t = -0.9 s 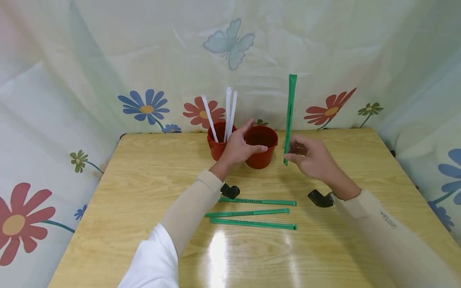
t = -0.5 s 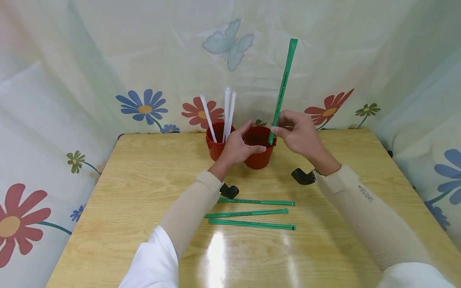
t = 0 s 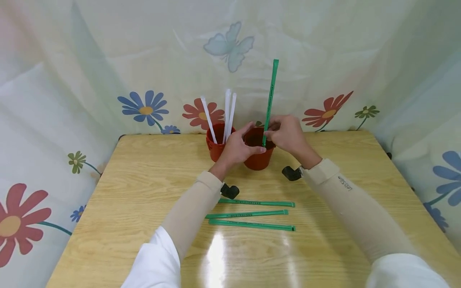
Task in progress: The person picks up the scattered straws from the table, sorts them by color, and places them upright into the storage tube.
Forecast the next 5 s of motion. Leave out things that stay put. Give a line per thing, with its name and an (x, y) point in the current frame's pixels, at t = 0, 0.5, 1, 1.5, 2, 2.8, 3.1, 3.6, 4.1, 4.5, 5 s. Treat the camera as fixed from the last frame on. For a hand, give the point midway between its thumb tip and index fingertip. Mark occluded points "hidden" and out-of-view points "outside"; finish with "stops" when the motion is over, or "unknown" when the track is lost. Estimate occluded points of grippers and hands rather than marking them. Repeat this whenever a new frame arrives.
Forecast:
green wrapped straw: (270, 104) (263, 123) stops
green wrapped straw: (256, 202) (256, 202) (256, 202) (256, 202) (259, 204) (280, 153) (284, 124) (279, 98) (272, 109) (269, 114) (258, 123)
right hand: (275, 132) (272, 135) (277, 153) (275, 199) (286, 208) (291, 174) (288, 150) (281, 125) (278, 129) (279, 129) (283, 148)

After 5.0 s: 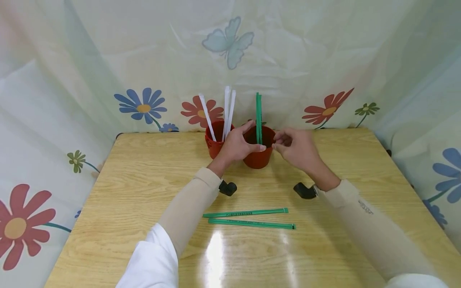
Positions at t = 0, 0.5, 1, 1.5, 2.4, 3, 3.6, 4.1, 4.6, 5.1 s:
green wrapped straw: (246, 213) (246, 213) (245, 213) (250, 223) (283, 109) (279, 98) (270, 109) (263, 120) stops
right hand: (283, 146) (275, 206) (273, 211) (285, 217) (286, 135) (281, 119) (276, 128) (279, 139) (269, 221) (280, 229)

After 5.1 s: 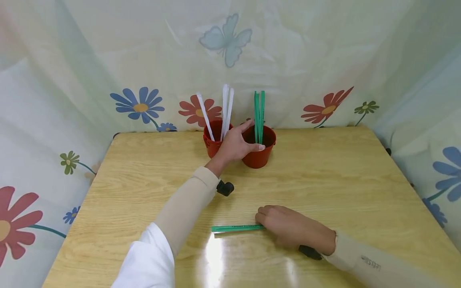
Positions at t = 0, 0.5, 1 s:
green wrapped straw: (254, 227) (276, 172) (289, 124)
right hand: (279, 229) (290, 186) (295, 144)

